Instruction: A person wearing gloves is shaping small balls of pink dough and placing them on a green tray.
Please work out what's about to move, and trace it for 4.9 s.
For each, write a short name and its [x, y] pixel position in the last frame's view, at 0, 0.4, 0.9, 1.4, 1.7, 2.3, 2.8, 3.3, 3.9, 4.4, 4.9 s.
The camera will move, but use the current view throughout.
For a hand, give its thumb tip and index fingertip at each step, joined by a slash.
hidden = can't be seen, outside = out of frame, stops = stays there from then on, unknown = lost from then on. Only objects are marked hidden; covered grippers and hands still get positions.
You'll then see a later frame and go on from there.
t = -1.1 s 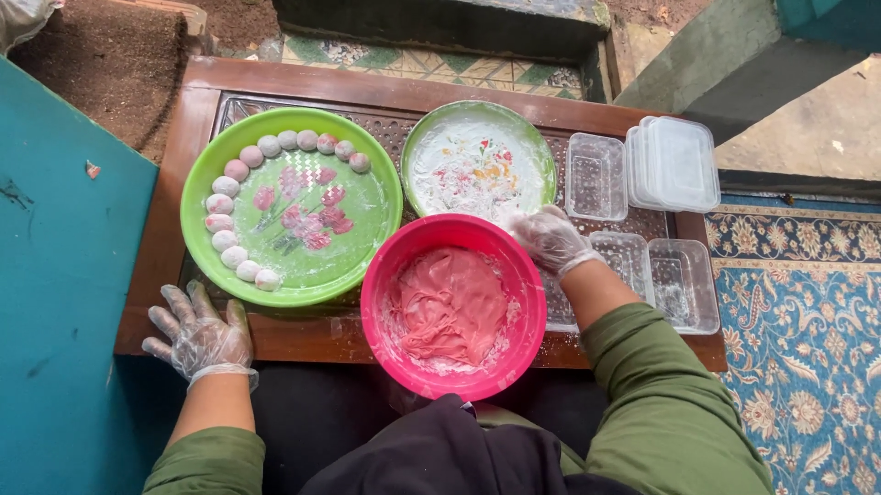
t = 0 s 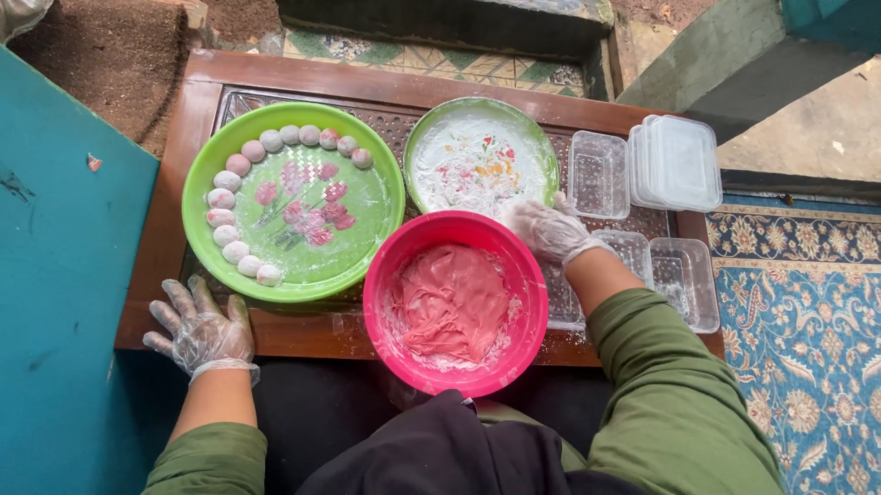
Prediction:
flour-coated dough ball: [512, 216] [511, 220] [520, 213] [450, 185] [302, 259] [303, 276] [292, 283] stops
left hand: [232, 298]/[195, 281] [231, 298]/[195, 281] [232, 297]/[193, 281] [233, 303]/[191, 285] [233, 304]/[190, 286] [227, 305]/[185, 287] [234, 309]/[188, 291] [400, 370]/[410, 354] [424, 384]/[420, 358] [476, 350]/[469, 328] [463, 336]/[454, 343]
right hand: [515, 236]/[511, 220] [516, 236]/[513, 231] [524, 212]/[525, 208] [440, 192]/[444, 186] [293, 279]/[301, 264] [290, 276]/[301, 271] [458, 285]/[462, 277] [427, 335]/[422, 334] [475, 319]/[465, 306] [477, 342]/[462, 330] [464, 348]/[465, 342]

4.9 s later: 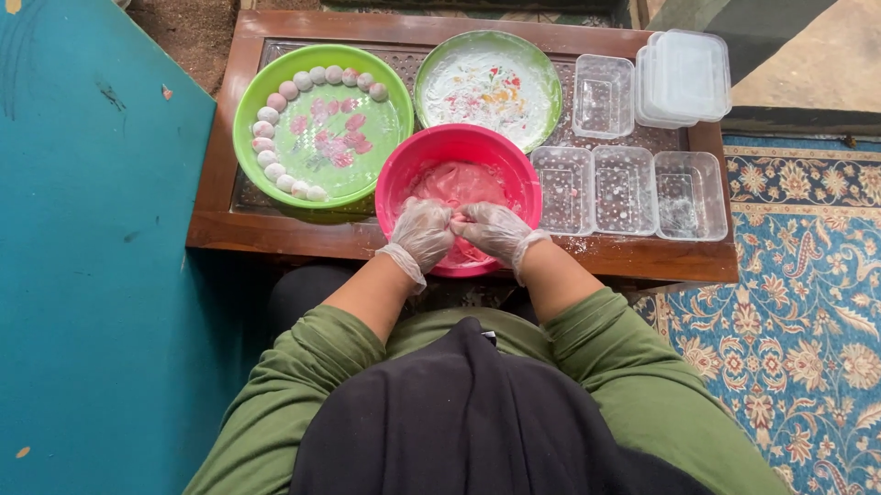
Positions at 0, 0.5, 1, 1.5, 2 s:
small piece of pink dough: [458, 217] [464, 226] [517, 169] [480, 204] [472, 229]
left hand: [453, 224]/[447, 231] [466, 239]/[460, 239] [445, 231]/[438, 233] [441, 168]/[453, 177] [465, 209]/[482, 226]
right hand: [449, 225]/[454, 225] [463, 228]/[463, 234] [520, 190]/[518, 174] [474, 216]/[472, 192] [457, 231]/[454, 186]

